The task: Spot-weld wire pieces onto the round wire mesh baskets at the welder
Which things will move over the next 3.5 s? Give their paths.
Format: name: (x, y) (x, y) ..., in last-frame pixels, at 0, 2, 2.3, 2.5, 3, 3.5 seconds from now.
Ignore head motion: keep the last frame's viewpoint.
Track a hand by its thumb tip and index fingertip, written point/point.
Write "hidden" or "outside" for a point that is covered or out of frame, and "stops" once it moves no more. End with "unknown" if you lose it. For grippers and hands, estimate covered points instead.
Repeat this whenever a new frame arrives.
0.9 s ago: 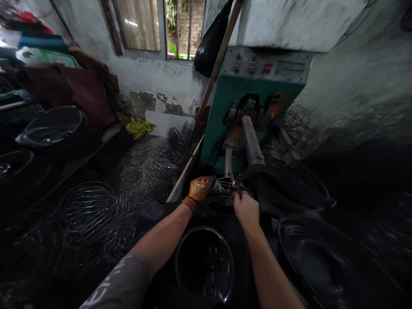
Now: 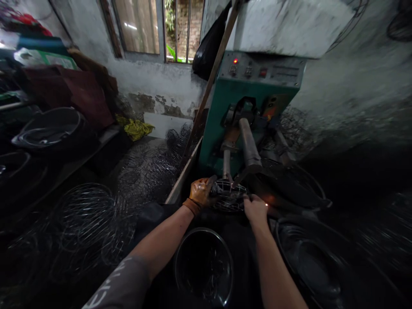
left hand: (218, 198)/(215, 178) (218, 201)/(216, 179) (217, 200)/(213, 177) (209, 199)/(205, 183) (216, 198)/(215, 180) (224, 200)/(219, 179)
right hand: (245, 196)/(241, 198) (247, 202)/(248, 207) (251, 202)/(251, 208) (244, 199)/(242, 201) (238, 195)/(240, 197) (244, 196)/(242, 197)

